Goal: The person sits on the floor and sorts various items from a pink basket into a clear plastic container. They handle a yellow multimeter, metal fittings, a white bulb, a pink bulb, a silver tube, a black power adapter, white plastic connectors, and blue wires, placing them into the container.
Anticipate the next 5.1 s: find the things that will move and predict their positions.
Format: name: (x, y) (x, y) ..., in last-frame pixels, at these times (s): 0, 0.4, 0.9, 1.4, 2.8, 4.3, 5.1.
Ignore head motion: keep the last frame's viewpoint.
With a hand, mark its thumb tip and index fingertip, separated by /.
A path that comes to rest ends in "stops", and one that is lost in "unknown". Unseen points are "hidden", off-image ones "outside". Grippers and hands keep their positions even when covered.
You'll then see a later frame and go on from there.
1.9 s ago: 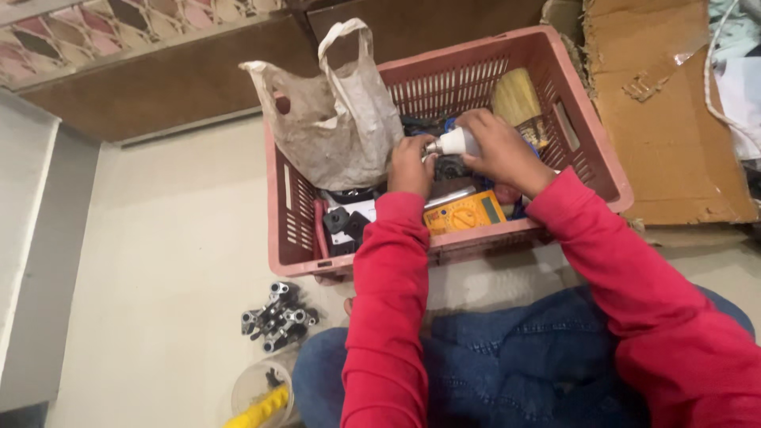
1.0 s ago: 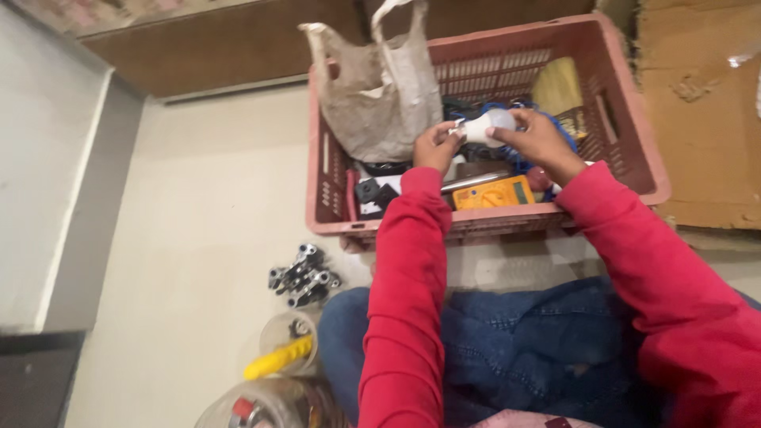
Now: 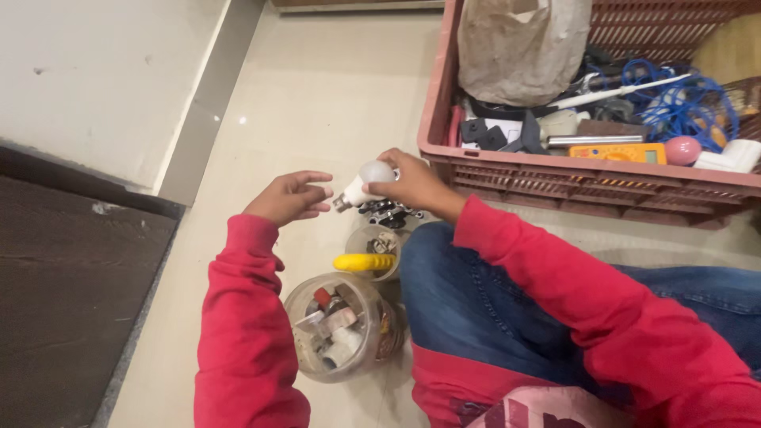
white light bulb: (367, 183) (368, 217) (368, 244) (361, 250) stops
silver metal tube: (594, 140) (594, 140) (594, 140) (594, 140) (598, 132) (652, 58) (642, 63)
left hand: (325, 194)/(332, 181) (321, 215)/(323, 207) (348, 194)/(347, 189) (361, 168)/(343, 140) (581, 125)/(575, 116) (591, 44)/(605, 50) (586, 67)/(595, 60)
right hand: (367, 189)/(379, 164) (368, 238)/(354, 198) (378, 264)/(354, 226) (394, 182)/(387, 150) (627, 135)/(625, 123) (712, 42)/(691, 48) (708, 49)/(710, 53)

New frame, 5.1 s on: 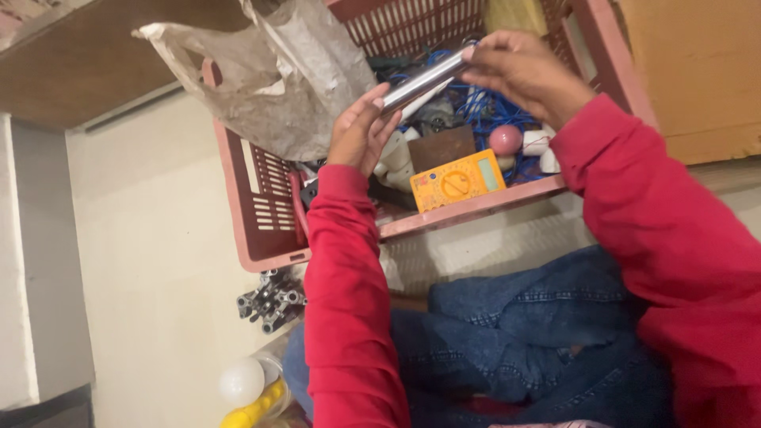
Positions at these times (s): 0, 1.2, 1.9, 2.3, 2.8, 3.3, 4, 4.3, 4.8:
silver metal tube: (422, 82) (159, 306) (263, 336) (278, 320) (260, 344) (262, 335) (263, 323) stops
left hand: (377, 102)/(386, 87) (109, 355)/(111, 334) (213, 349)/(204, 339) (212, 347)/(206, 341) (156, 336)/(163, 328) (238, 207)/(209, 187) (377, 148)/(331, 119) (384, 129)/(338, 100) (392, 128)/(387, 127)
right hand: (471, 50)/(477, 50) (185, 284)/(184, 265) (271, 336)/(267, 321) (298, 317)/(294, 299) (275, 345)/(274, 331) (310, 206)/(303, 175) (479, 108)/(486, 62) (485, 137)/(490, 105) (497, 166)/(503, 135)

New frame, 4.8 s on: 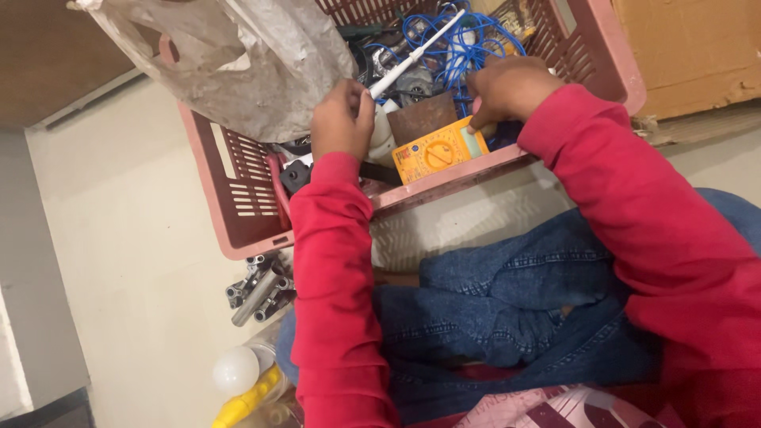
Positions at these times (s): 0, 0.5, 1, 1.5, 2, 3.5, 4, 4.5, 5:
pink light bulb: (483, 117) (474, 105) (436, 80) (420, 75) (407, 66) (161, 350) (175, 385) (246, 311) (284, 295)
left hand: (368, 91)/(363, 92) (376, 103)/(368, 100) (384, 112)/(384, 94) (393, 95)/(391, 69) (380, 92)/(377, 65) (164, 360)/(149, 342) (183, 397)/(165, 381) (225, 359)/(205, 342) (219, 362)/(206, 346)
right hand: (476, 127)/(480, 96) (479, 128)/(472, 100) (446, 80)/(438, 65) (433, 67)/(412, 49) (428, 73)/(409, 46) (179, 344)/(169, 321) (190, 386)/(179, 356) (258, 313)/(253, 284) (291, 296)/(297, 272)

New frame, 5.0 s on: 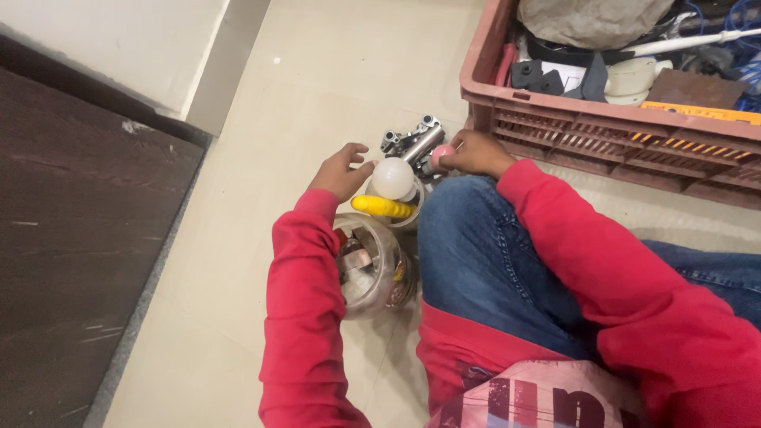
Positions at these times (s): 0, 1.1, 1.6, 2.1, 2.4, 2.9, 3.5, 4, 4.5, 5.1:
pink light bulb: (441, 157) (434, 121) (409, 88) (408, 106) (407, 104) hidden hidden (414, 106) stops
left hand: (373, 166)/(363, 151) (371, 165)/(364, 152) (360, 97)/(351, 83) (380, 108)/(380, 94) (382, 111)/(378, 107) (373, 83)/(363, 79) outside outside (671, 49)/(667, 44) (681, 61)/(680, 56)
right hand: (444, 163)/(454, 151) (442, 125)/(441, 117) (410, 98)/(415, 75) (413, 113)/(415, 95) (409, 111)/(418, 83) (389, 96)/(390, 72) outside outside (745, 56)/outside (748, 68)/(752, 58)

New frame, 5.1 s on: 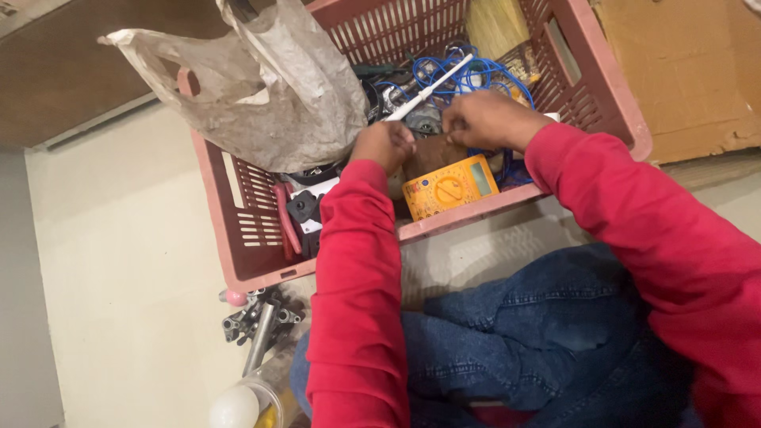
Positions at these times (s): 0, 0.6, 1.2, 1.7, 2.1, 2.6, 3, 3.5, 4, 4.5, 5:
yellow multimeter: (451, 188) (454, 186) (436, 127) (435, 49) (433, 47) (442, 51) (374, 104) (181, 313) (206, 360) (261, 319) (241, 342)
left hand: (411, 147)/(408, 144) (406, 116)/(393, 102) (411, 87)/(410, 99) (316, 72)/(370, 54) (308, 67)/(372, 47) (390, 66)/(385, 43) (335, 118)/(329, 99) (135, 348)/(135, 323) (165, 386)/(170, 366) (220, 351)/(225, 338) (202, 332)/(204, 324)
right hand: (452, 139)/(450, 129) (467, 192)/(461, 169) (438, 117)/(436, 109) outside/(460, 3) outside/(455, 12) (474, 21)/(458, 22) (393, 76)/(390, 67) (185, 293)/(190, 274) (206, 339)/(214, 320) (272, 286)/(279, 280) (242, 322)/(245, 305)

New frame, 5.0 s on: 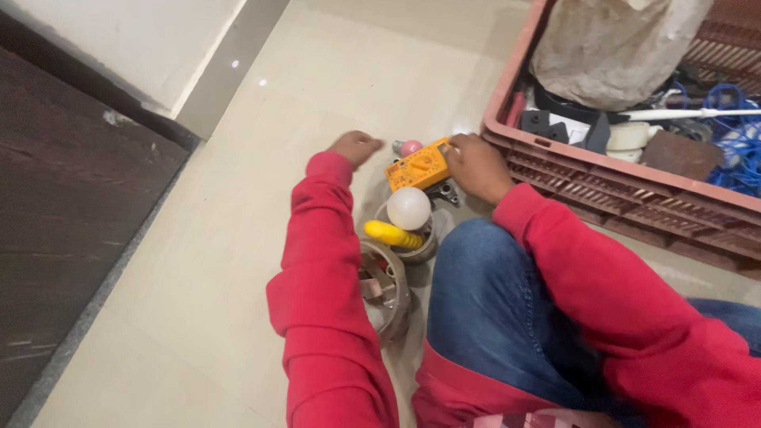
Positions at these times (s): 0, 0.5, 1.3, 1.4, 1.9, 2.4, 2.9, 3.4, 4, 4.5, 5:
yellow multimeter: (420, 168) (453, 164) stops
rusty square metal plate: (681, 156) (681, 156) (681, 156) (688, 156) (721, 133) outside outside (697, 76) (441, 137) (430, 165) (459, 105)
left hand: (383, 144)/(373, 144) (444, 88)/(433, 61) (665, 135)/(673, 114) (671, 136)/(677, 115) (671, 120)/(668, 115) (706, 80)/(700, 76) (701, 81)/(696, 74) (631, 63)/(623, 58) (403, 139)/(401, 118) (405, 167)/(391, 146) (556, 72)/(555, 67)
right hand: (447, 151)/(449, 143) (521, 95)/(532, 67) (708, 159)/(717, 122) (724, 152)/(732, 113) (760, 103)/(753, 107) outside outside (731, 73)/(722, 74) (462, 132)/(460, 132) (476, 159)/(474, 153) (662, 73)/(660, 77)

